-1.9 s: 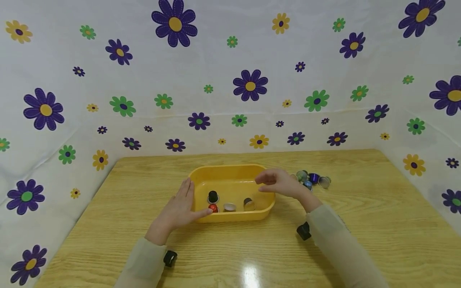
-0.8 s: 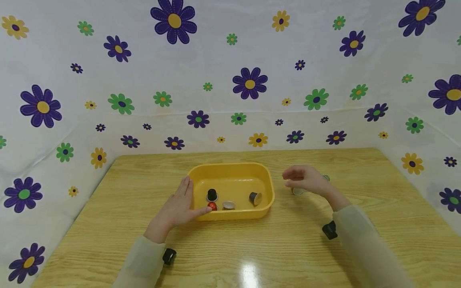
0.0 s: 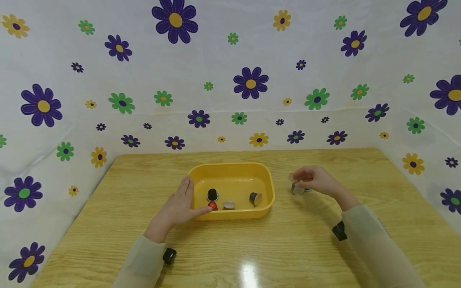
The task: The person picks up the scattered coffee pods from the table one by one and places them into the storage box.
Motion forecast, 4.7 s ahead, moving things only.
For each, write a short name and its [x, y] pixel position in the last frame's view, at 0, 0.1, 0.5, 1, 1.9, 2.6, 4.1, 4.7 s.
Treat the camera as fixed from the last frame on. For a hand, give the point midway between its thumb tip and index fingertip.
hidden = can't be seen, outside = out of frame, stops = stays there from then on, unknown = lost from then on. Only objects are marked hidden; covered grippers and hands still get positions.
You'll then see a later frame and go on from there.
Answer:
dark blue-gray coffee pod: [297, 189] [297, 189] [297, 189] [297, 189] [296, 188] [294, 184] [267, 176] [260, 176]
right hand: [283, 178] [283, 179] [284, 180] [282, 181] [282, 183] [280, 180] [256, 173] [249, 173]

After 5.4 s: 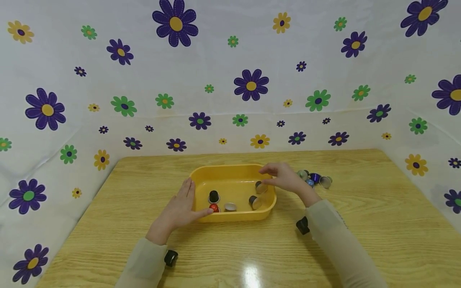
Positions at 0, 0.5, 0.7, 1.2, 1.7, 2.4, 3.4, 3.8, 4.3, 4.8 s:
right hand: [252, 175] [260, 175] [265, 175] [277, 173] [290, 173] [307, 174] [314, 172] [314, 174] [311, 177] [311, 178]

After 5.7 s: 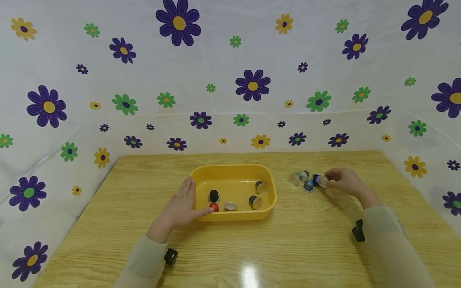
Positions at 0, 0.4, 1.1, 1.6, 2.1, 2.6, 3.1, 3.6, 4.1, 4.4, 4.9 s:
metallic green coffee pod: [323, 181] [318, 180] [299, 179] [282, 179] [264, 179] [252, 180] [246, 179] [251, 184] stops
right hand: [311, 176] [306, 176] [288, 176] [272, 176] [255, 176] [243, 177] [238, 177] [236, 177] [240, 178] [246, 177] [260, 176]

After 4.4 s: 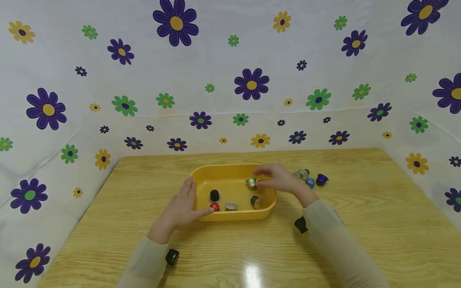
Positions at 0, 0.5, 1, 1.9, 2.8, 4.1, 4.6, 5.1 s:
right hand: [246, 176] [260, 175] [276, 174] [298, 174] [307, 172] [308, 175] stops

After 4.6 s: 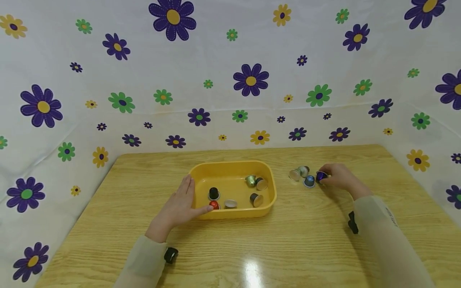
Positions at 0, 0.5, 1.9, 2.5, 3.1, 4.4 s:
metallic purple coffee pod: [321, 176] [322, 175] [294, 171] [267, 174] [248, 180] [241, 190]
right hand: [307, 175] [307, 175] [281, 171] [257, 174] [239, 179] [237, 180]

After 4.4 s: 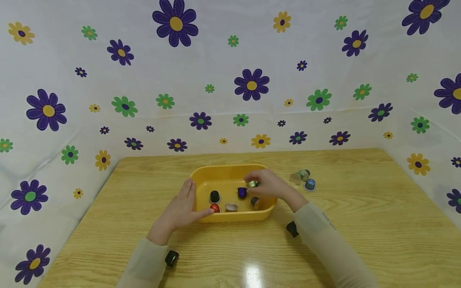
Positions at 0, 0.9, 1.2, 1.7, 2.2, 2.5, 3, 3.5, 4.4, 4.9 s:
right hand: [238, 183] [266, 177] [277, 176] [292, 174] [297, 176] [297, 177] [297, 178] [298, 180] [298, 181] [294, 176]

